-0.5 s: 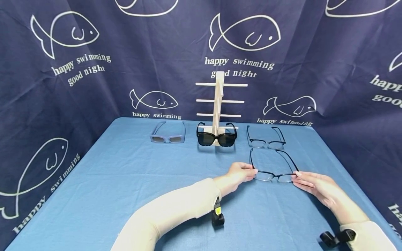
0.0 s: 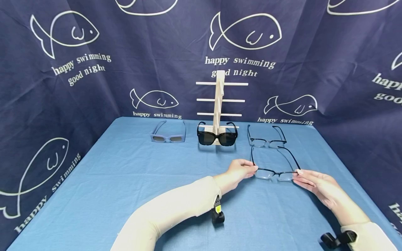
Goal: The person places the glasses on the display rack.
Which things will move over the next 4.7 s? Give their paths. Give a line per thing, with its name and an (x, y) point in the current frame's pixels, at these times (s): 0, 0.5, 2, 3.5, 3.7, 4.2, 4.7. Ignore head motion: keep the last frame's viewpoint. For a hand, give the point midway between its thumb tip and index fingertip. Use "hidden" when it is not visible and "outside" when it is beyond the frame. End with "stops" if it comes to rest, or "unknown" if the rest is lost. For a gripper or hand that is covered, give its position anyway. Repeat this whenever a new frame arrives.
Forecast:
black-framed clear eyeglasses: (276, 174) (277, 169) (277, 162) (274, 156) (273, 156) (272, 158) (268, 157)
left hand: (261, 168) (260, 163) (260, 154) (256, 149) (255, 149) (254, 151) (251, 151)
right hand: (303, 172) (304, 171) (307, 163) (303, 157) (302, 157) (300, 158) (296, 157)

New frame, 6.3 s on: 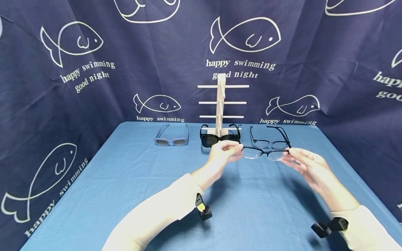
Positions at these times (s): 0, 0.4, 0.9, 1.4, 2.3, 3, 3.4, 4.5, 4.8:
black-framed clear eyeglasses: (265, 153) (263, 152) (260, 149) (256, 148) (246, 144) (240, 142) (238, 140) (228, 135) (227, 135)
left hand: (247, 146) (244, 146) (241, 144) (237, 142) (227, 140) (222, 138) (219, 136) (210, 132) (209, 131)
right hand: (294, 152) (291, 150) (288, 149) (284, 146) (273, 141) (266, 139) (263, 137) (252, 132) (251, 132)

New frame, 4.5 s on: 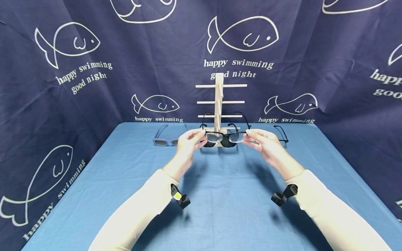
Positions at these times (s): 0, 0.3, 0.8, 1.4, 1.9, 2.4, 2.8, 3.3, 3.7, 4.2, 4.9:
black-framed clear eyeglasses: (226, 135) (225, 135) (223, 134) (221, 133) (221, 131) (221, 129) (220, 128) stops
left hand: (209, 132) (207, 131) (206, 131) (205, 130) (205, 127) (205, 126) (205, 125) (204, 124) (205, 123) (205, 123) (203, 126)
right hand: (250, 132) (249, 132) (247, 131) (245, 129) (244, 128) (244, 126) stops

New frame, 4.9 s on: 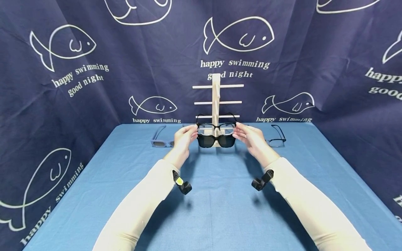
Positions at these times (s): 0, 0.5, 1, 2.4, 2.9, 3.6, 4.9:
left hand: (200, 126) (199, 128) (198, 130) (209, 135) (216, 134) (226, 135) (238, 136)
right hand: (240, 125) (242, 126) (244, 127) (253, 129) (260, 131) (272, 131) (287, 130)

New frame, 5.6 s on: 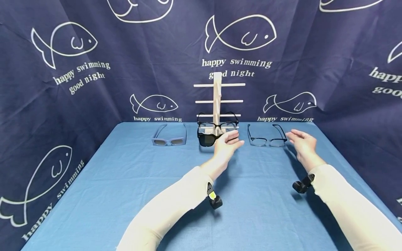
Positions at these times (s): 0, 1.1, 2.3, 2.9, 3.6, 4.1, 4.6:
left hand: (245, 137) (255, 139) (260, 138) (257, 137) (259, 138) stops
right hand: (293, 131) (292, 132) (294, 134) (292, 137) (289, 139) stops

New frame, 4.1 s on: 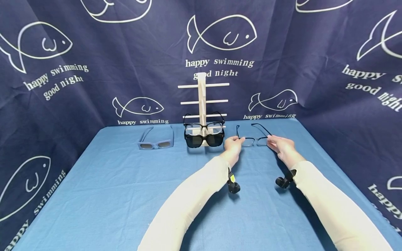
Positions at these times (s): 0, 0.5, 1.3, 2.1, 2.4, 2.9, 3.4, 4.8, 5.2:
half-rim clear eyeglasses: (256, 139) (255, 140) (256, 140) (259, 139) (259, 137) (261, 135) stops
left hand: (246, 137) (247, 137) (248, 138) (249, 136) (249, 135) (249, 133) (250, 130) (247, 130) (247, 129)
right hand: (272, 136) (273, 138) (276, 139) (280, 137) (282, 136) (285, 134) (288, 132) stops

